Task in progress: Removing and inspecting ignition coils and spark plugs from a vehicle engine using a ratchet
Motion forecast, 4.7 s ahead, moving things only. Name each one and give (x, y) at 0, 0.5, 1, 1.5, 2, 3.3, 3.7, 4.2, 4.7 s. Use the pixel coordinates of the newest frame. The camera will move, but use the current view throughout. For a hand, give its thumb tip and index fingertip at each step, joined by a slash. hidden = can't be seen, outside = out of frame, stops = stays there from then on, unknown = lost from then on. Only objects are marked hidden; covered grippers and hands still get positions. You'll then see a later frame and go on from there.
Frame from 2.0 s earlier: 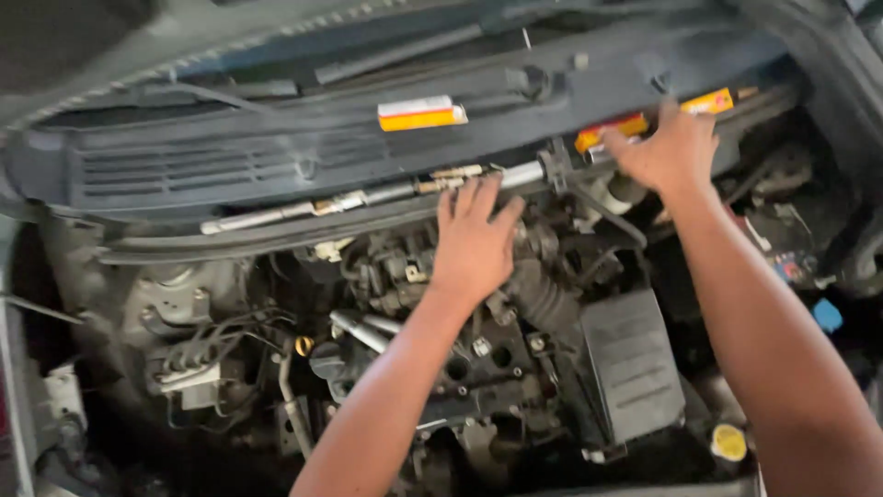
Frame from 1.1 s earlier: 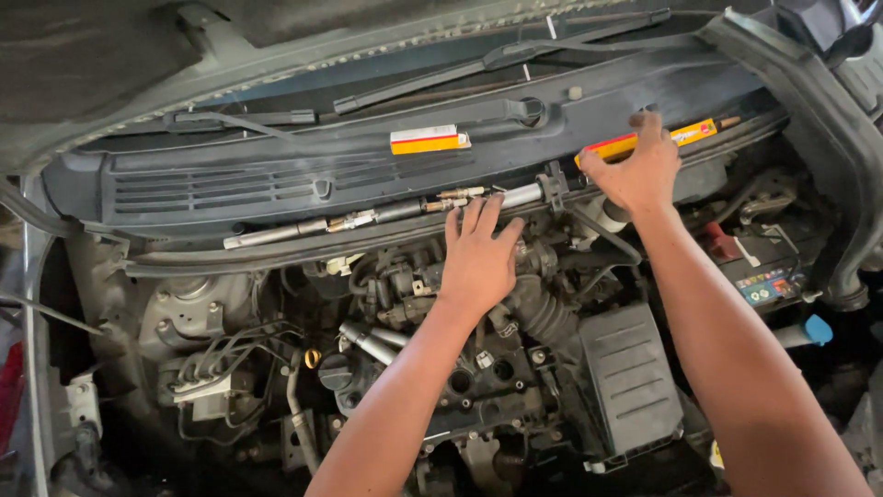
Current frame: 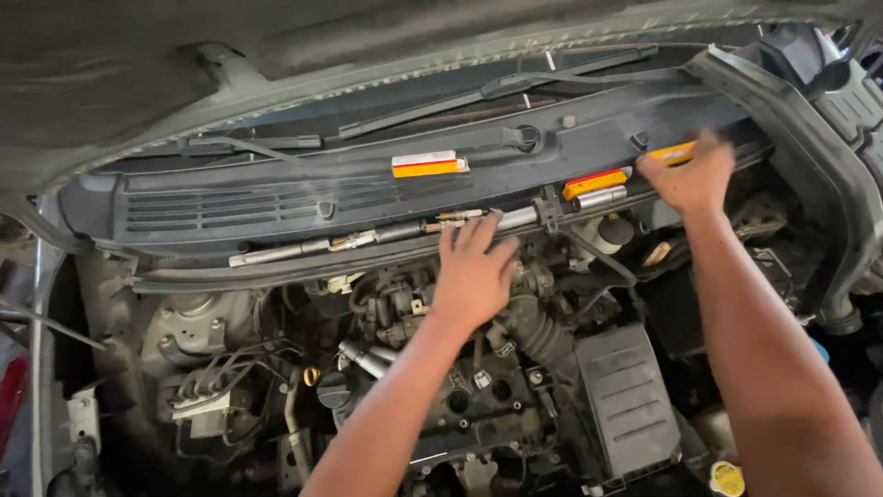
white, red and yellow spark plug box: (428, 164) (440, 165) (482, 184) (493, 205) (486, 209) (522, 164) (517, 193) (536, 169) (537, 163)
yellow-orange spark plug box: (669, 156) (654, 165) stops
shiny spark plug with white insulator: (355, 240) (355, 240) (355, 240) (355, 236) (355, 232) (316, 232) (364, 226) (417, 219) (399, 221)
left hand: (514, 267)/(518, 242) (423, 182)/(414, 158) (465, 199)/(461, 176) (381, 240)/(383, 216) (358, 241)/(358, 232) (333, 233)/(335, 224) (432, 240)/(433, 231) (423, 224)/(423, 213) (418, 225)/(415, 214)
right hand: (642, 157)/(693, 144) (662, 168)/(709, 138) (623, 220)/(623, 203) (535, 229)/(527, 195) (494, 209)/(486, 200) (538, 168)/(533, 153) (524, 225)/(505, 209) (524, 208)/(521, 182) (534, 203)/(532, 179)

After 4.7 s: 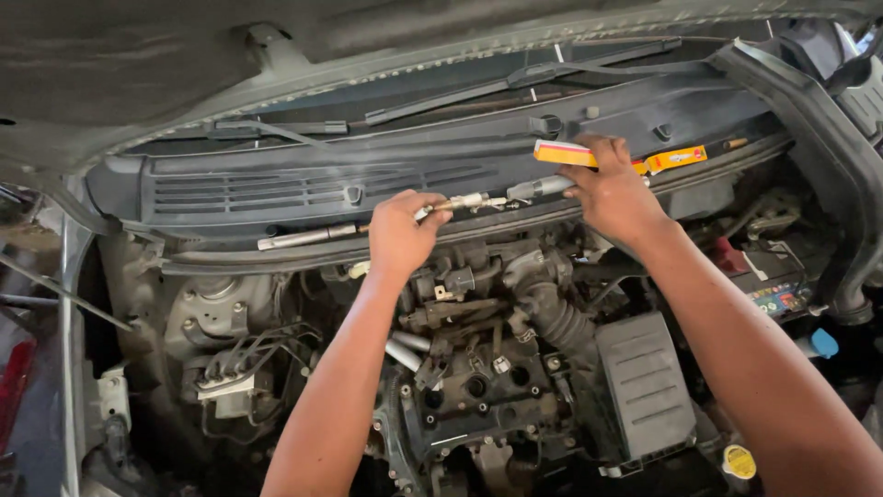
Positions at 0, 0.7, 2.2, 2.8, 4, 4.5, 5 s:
white, red and yellow spark plug box: (567, 153) (549, 170) (708, 150) (719, 144) hidden hidden hidden
shiny spark plug with white insulator: (432, 208) (452, 223) (457, 231) (457, 228) (449, 222) (426, 215) (401, 209)
left hand: (446, 213)/(444, 201) (459, 225)/(458, 219) (462, 231)/(460, 222) (463, 229)/(461, 220) (440, 227)/(445, 212) unknown
right hand: (561, 193)/(561, 169) (563, 193)/(539, 187) (687, 171)/(664, 158) (604, 175)/(624, 172) unknown

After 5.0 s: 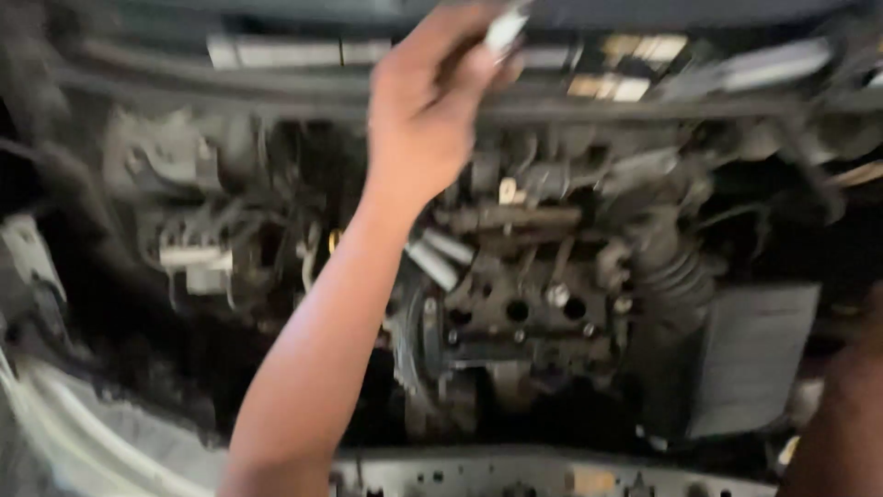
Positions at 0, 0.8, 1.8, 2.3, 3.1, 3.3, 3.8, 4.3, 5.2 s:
shiny spark plug with white insulator: (506, 30) (396, 197) (388, 224) (400, 225) (608, 344) (615, 334) hidden hidden hidden
left hand: (492, 55)/(509, 20) (377, 195)/(391, 163) (367, 214)/(392, 195) (385, 217)/(393, 208) (594, 361)/(595, 334) (567, 329)/(573, 312) (504, 337)/(511, 329) (509, 346)/(516, 341) (259, 50)/(232, 26)
right hand: outside/(860, 283) (510, 41)/(500, 36) (455, 48)/(447, 43) (447, 42)/(433, 31) (633, 349)/(640, 327) (648, 342)/(656, 333) (583, 306)/(585, 308) (589, 321)/(576, 315) (779, 275)/(778, 260)

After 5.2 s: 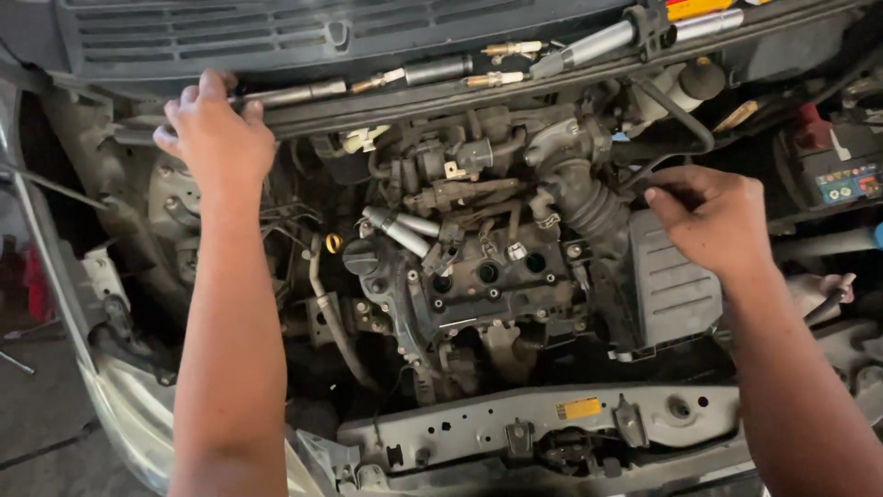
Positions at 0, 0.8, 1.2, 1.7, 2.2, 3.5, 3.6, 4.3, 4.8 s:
long silver spark plug socket with extension: (287, 95) (267, 99) hidden hidden hidden hidden hidden hidden hidden
left hand: (251, 106)/(231, 92) (224, 110)/(203, 101) (541, 265)/(544, 253) (537, 267)/(545, 253) (527, 276)/(541, 232) (472, 306)/(478, 299) stops
right hand: (655, 192)/(652, 181) (610, 214)/(609, 204) (607, 245)/(609, 233) (621, 251)/(621, 237) (554, 269)/(548, 246) (534, 276)/(541, 251) (539, 269)/(543, 260) (525, 276)/(547, 264) (529, 274)/(548, 263)

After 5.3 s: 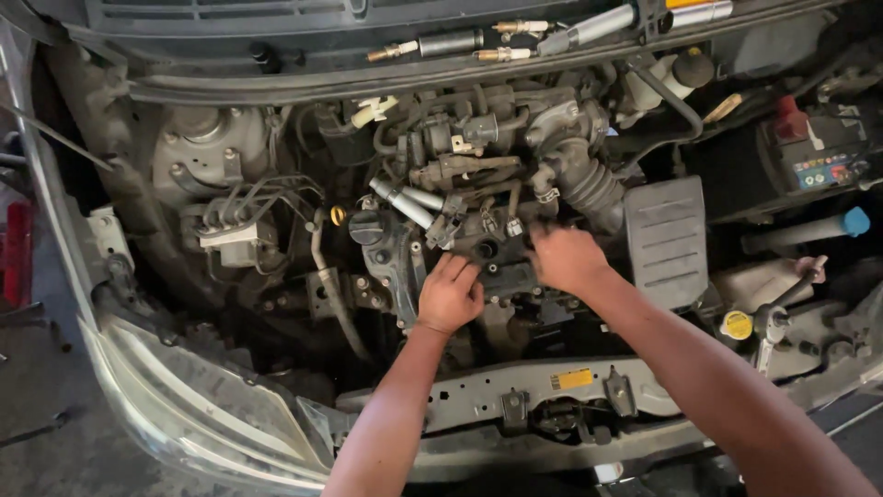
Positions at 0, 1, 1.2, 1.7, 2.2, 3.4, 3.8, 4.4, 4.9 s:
right hand: (531, 251)/(539, 234) (540, 253)/(538, 240) (528, 244)/(550, 263) (524, 246)/(548, 251) (529, 246)/(550, 266) (533, 250)/(546, 249) (539, 247)/(535, 240) (537, 251)/(541, 251) (537, 251)/(537, 244)

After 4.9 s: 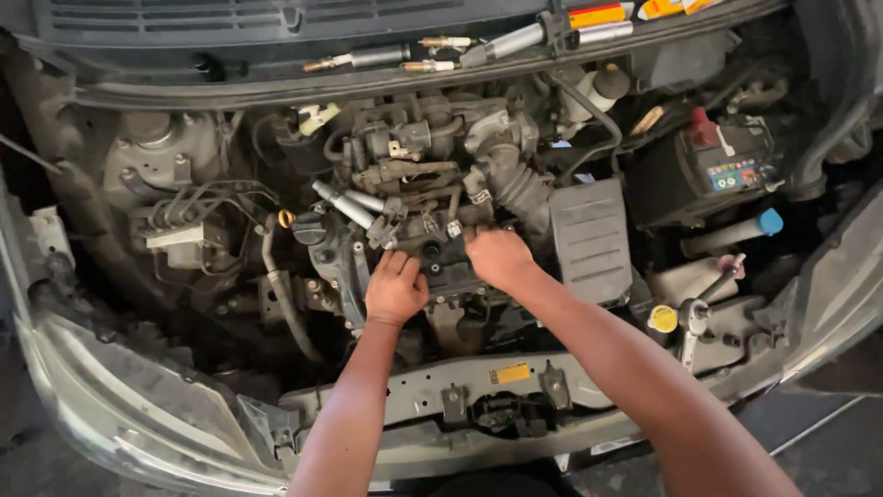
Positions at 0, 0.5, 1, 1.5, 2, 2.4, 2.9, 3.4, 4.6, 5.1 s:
left hand: (416, 275)/(417, 269) (727, 423)/(788, 380) (456, 287)/(461, 277) (458, 263)/(454, 243) (460, 262)/(459, 246) (458, 263)/(458, 248) (458, 261)/(459, 249) (457, 264)/(458, 252) (461, 255)/(465, 232) (476, 252)/(472, 250)
right hand: (477, 253)/(478, 248) (471, 255)/(483, 246) (470, 250)/(487, 262) (479, 249)/(487, 260) (479, 249)/(487, 259) (480, 252)/(489, 261) (478, 252)/(489, 265) (477, 257)/(487, 266) (482, 255)/(487, 264) (501, 224)/(507, 237)

